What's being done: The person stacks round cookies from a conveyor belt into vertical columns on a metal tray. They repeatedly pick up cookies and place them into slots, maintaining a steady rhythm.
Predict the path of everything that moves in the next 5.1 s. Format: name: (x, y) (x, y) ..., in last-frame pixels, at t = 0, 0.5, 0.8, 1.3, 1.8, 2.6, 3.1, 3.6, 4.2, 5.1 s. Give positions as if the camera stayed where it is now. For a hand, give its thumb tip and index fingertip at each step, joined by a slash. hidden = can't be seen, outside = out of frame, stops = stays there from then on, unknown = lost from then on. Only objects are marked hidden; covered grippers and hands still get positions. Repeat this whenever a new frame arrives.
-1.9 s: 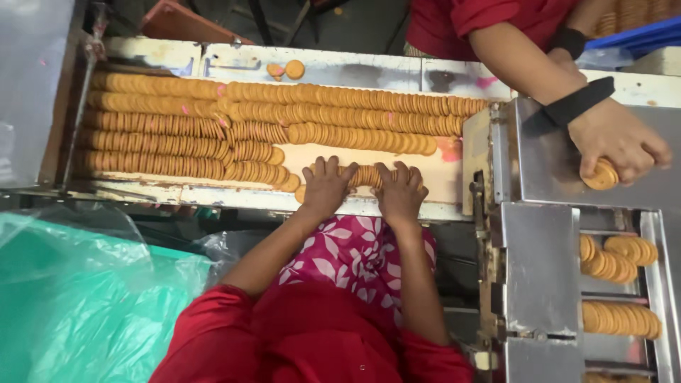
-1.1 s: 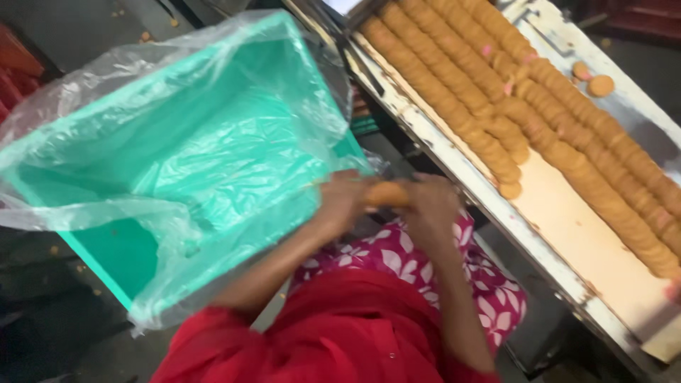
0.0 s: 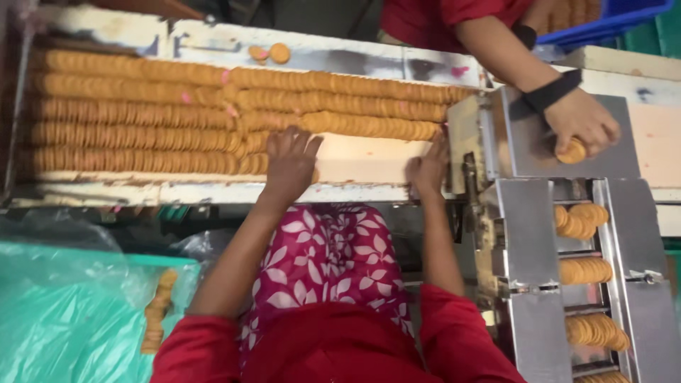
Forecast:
row of round cookies: (159, 312) (159, 312) (159, 312) (159, 312) (159, 312) (158, 312) (158, 319) (149, 318) (152, 310) (172, 283)
row of round cookies: (385, 128) (371, 131) (372, 142) (346, 159) outside outside stops
left hand: (310, 154)/(318, 137) (338, 140)/(342, 115) (366, 153)/(361, 124) (346, 157)/(342, 128) outside (166, 285)/(144, 269) (183, 276)/(168, 271) (171, 276)/(159, 266) (170, 261)/(168, 262) (220, 226)/(211, 206)
right hand: (420, 157)/(442, 134) (390, 145)/(395, 117) (378, 156)/(384, 126) (351, 171)/(359, 139) outside (166, 280)/(168, 278) (154, 281)/(159, 275) (161, 279)/(156, 275) (271, 275)/(265, 263) (320, 189)/(330, 160)

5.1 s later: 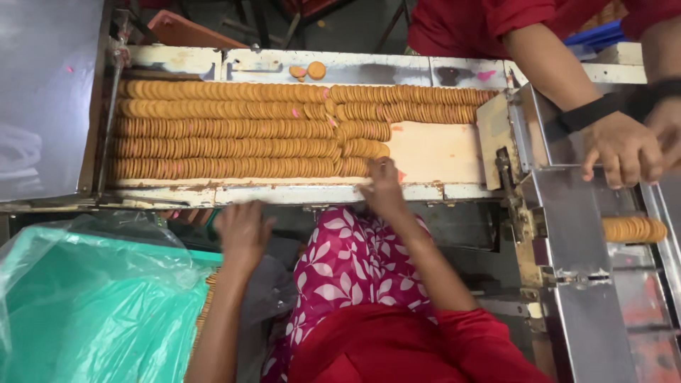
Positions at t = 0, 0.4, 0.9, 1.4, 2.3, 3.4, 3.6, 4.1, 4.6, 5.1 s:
stack of round cookies: (346, 167) (352, 169) (322, 172) (363, 170) outside outside outside hidden hidden hidden
stack of round cookies: (303, 167) (304, 171) (279, 169) (329, 177) (412, 145) (357, 179) (357, 179) (357, 179) hidden hidden
stack of round cookies: hidden hidden hidden hidden hidden (414, 157) (414, 157) (401, 152) (410, 152) (578, 114)
stack of round cookies: hidden hidden hidden hidden hidden (371, 156) (371, 156) (364, 151) (381, 150) (437, 158)
left hand: (270, 225)/(263, 207) (353, 186)/(347, 149) (269, 178)/(269, 158) (334, 187)/(331, 156) (437, 172)/(429, 137) (469, 292)/(492, 265) (399, 224)/(403, 202) (339, 158)/(350, 144) (383, 170)/(384, 140) (427, 169)/(429, 141)
right hand: (361, 189)/(370, 161) (352, 185)/(361, 159) (331, 189)/(339, 161) (353, 188)/(357, 163) (656, 200)/outside (632, 219)/(626, 204) (450, 162)/(450, 158) (411, 169)/(414, 140) (389, 169)/(392, 144) (559, 137)/(586, 104)

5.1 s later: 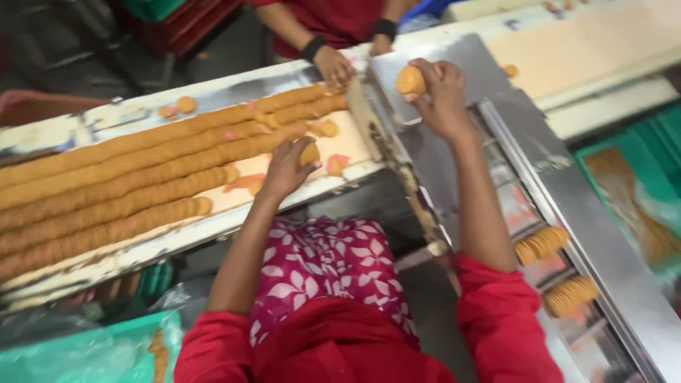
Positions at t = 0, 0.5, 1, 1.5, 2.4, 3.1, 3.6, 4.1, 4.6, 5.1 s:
stack of round cookies: (411, 81) (496, 174) (530, 215) (530, 215) hidden hidden hidden hidden hidden hidden
stack of round cookies: (309, 154) (463, 166) (544, 170) (497, 195) (497, 195) hidden hidden hidden hidden hidden
stack of round cookies: hidden hidden hidden (305, 139) (297, 139) (309, 135) (342, 109) (463, 138) (509, 186) (509, 186)
stack of round cookies: hidden hidden hidden (271, 151) (278, 153) (291, 147) (293, 133) (252, 194) (279, 193) (515, 174)
round cookie: hidden hidden hidden hidden (300, 171) (300, 171) (300, 171) (300, 171) (306, 162) (528, 170)
left hand: (318, 166)/(310, 140) (435, 177)/(432, 145) (509, 167)/(506, 151) (320, 188)/(320, 174) (275, 158)/(271, 136) (300, 156)/(298, 135) (301, 135)/(296, 121) (253, 198)/(257, 184) (293, 201)/(286, 184) (508, 176)/(512, 154)
right hand: (412, 104)/(418, 71) (512, 177)/(497, 147) (522, 161)/(520, 146) (354, 144)/(351, 122) (304, 156)/(292, 130) (315, 146)/(310, 130) (347, 122)/(350, 99) (467, 136)/(470, 120) (314, 173)/(320, 167) (517, 174)/(522, 167)

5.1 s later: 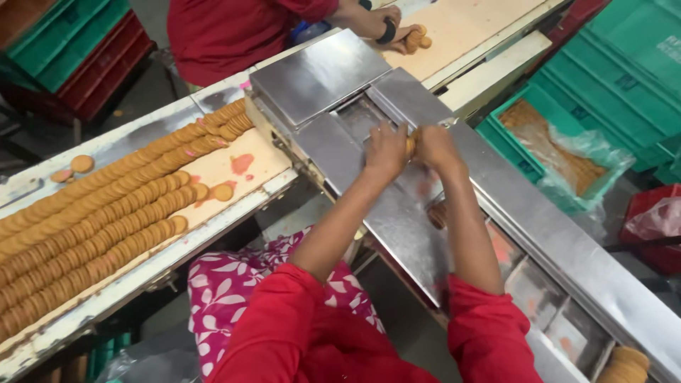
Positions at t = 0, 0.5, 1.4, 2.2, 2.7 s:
stack of round cookies: (409, 145) (413, 173) hidden hidden hidden
round cookie: (416, 138) (433, 179) hidden hidden hidden
stack of round cookies: hidden (157, 233) (157, 233) (158, 233) (208, 178)
stack of round cookies: hidden (120, 255) (120, 255) (124, 255) (139, 230)
left hand: (403, 149)/(400, 127) (371, 223)/(366, 189) (136, 286)/(120, 266) (147, 262)/(121, 240) (156, 236)/(130, 219)
right hand: (411, 144)/(414, 137) (443, 149)/(447, 150) (257, 229)/(256, 205) (159, 255)/(141, 231) (208, 192)/(201, 164)

